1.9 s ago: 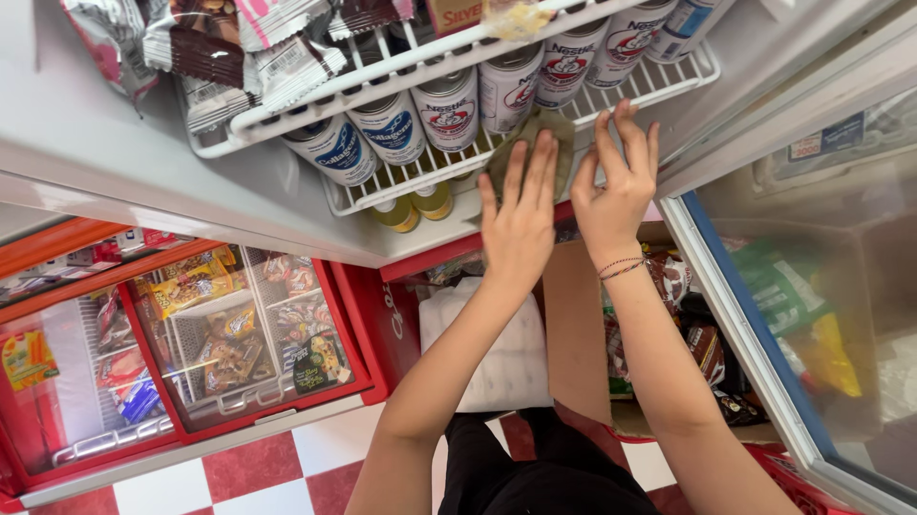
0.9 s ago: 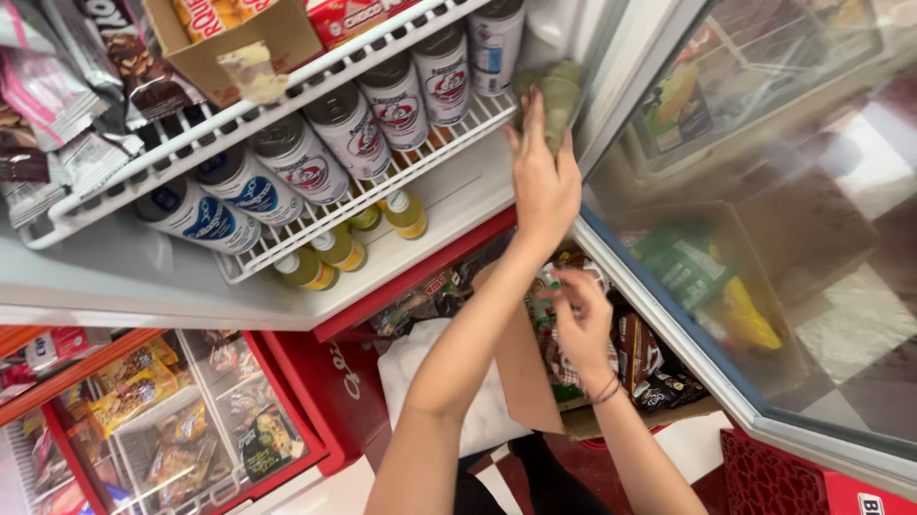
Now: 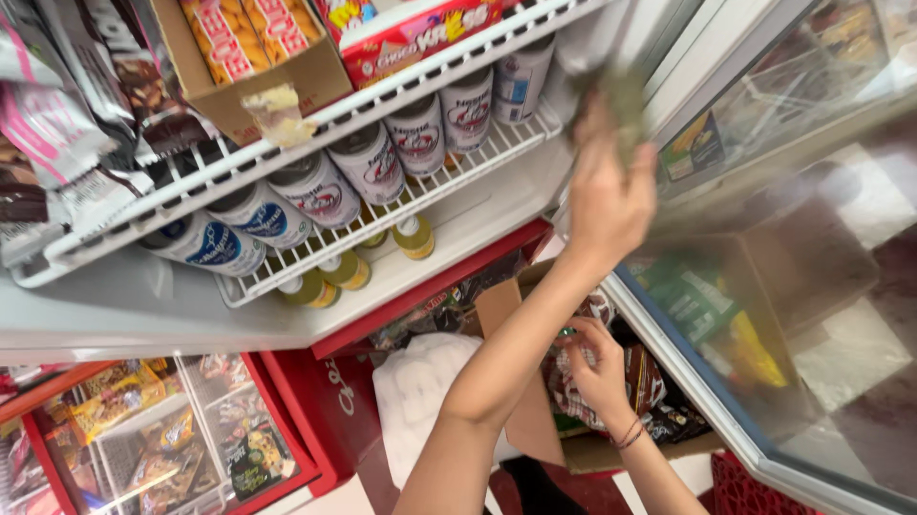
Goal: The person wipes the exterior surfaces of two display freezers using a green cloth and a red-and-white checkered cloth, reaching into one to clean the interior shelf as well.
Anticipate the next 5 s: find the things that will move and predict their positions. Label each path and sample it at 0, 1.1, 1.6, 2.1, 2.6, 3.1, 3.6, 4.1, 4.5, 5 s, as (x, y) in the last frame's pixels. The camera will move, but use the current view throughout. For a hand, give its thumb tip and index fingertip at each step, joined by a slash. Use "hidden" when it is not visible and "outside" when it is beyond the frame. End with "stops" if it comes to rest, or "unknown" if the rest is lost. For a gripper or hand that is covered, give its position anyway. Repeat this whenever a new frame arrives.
green cloth: (613, 107) (467, 213) (437, 217) (431, 211) (330, 275) (325, 269) (272, 317) (214, 316) (205, 328) (415, 382)
yellow drink bottle with white cap: (413, 236) (413, 236) (413, 236) (398, 220) (396, 218) (396, 212) (385, 206) (378, 210) (362, 229) (362, 229)
left hand: (642, 146)/(609, 111) (486, 242)/(490, 211) (469, 239)/(470, 209) (460, 248)/(450, 213) (371, 295)/(366, 265) (365, 288)/(359, 256) (302, 337)/(296, 310) (282, 312)/(246, 295) (272, 323)/(251, 296) (415, 388)/(405, 352)
right hand: (571, 345)/(564, 325) (537, 323)/(530, 302) (477, 271)/(472, 251) (363, 238)/(384, 199) (369, 238)/(385, 204) (376, 235)/(389, 201) (379, 234)/(388, 205) (384, 236)/(392, 211) (399, 253)/(422, 209) (438, 382)/(439, 355)

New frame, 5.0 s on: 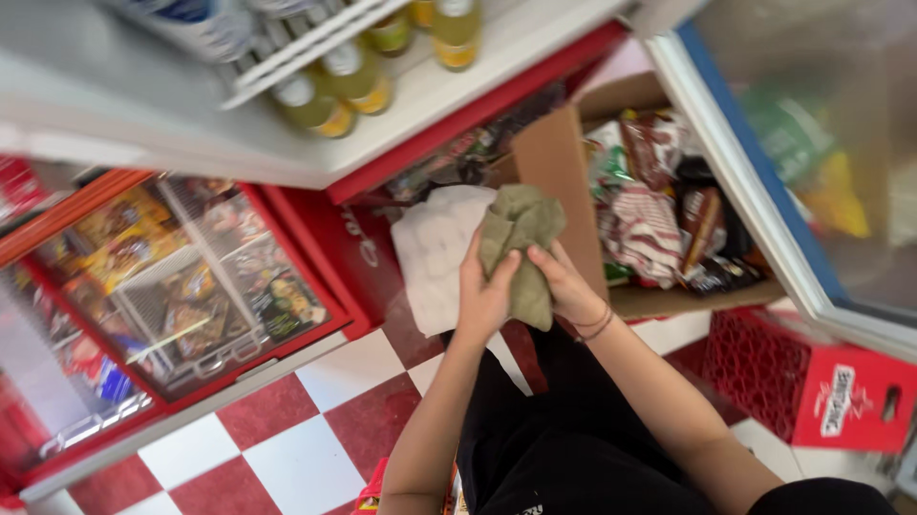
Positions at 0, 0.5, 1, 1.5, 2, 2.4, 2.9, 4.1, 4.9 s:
green cloth: (521, 243) (712, 291) (663, 276) (642, 261) stops
red-and-white checkered cloth: (645, 233) (665, 251) (614, 245) hidden hidden hidden hidden hidden outside
left hand: (517, 252)/(502, 212) (656, 269)/(670, 221) (575, 282)/(597, 233) unknown
right hand: (530, 249)/(524, 222) (710, 297)/(721, 282) (665, 297)/(694, 264) outside unknown

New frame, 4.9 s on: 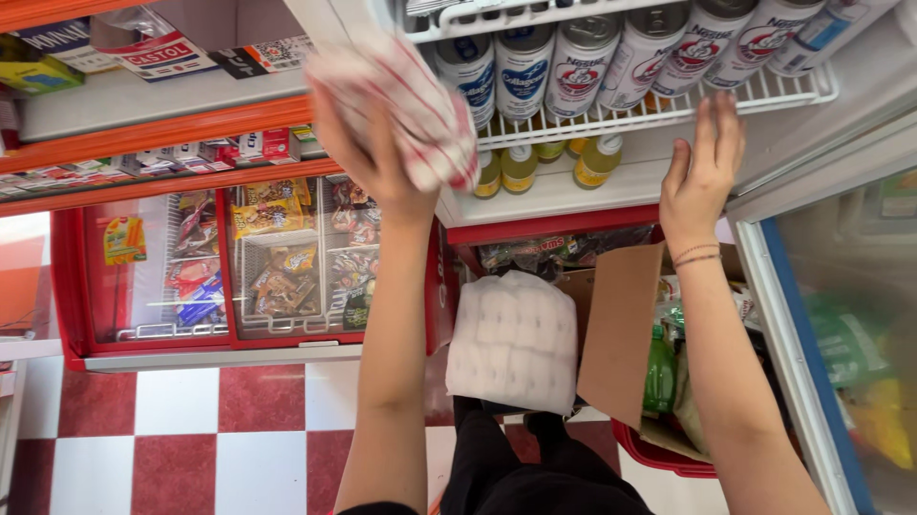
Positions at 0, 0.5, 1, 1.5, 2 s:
red-and-white checkered cloth: (401, 112) (476, 171) (499, 165) (545, 173) (593, 175)
left hand: (420, 120)/(388, 98) (496, 186)/(500, 143) (513, 174)/(530, 140) (562, 192)/(593, 161) (606, 198)/(646, 158)
right hand: (682, 143)/(706, 99) (675, 124)/(681, 118) (677, 128)/(682, 125) (681, 139)/(688, 136) (714, 170)/(731, 148)

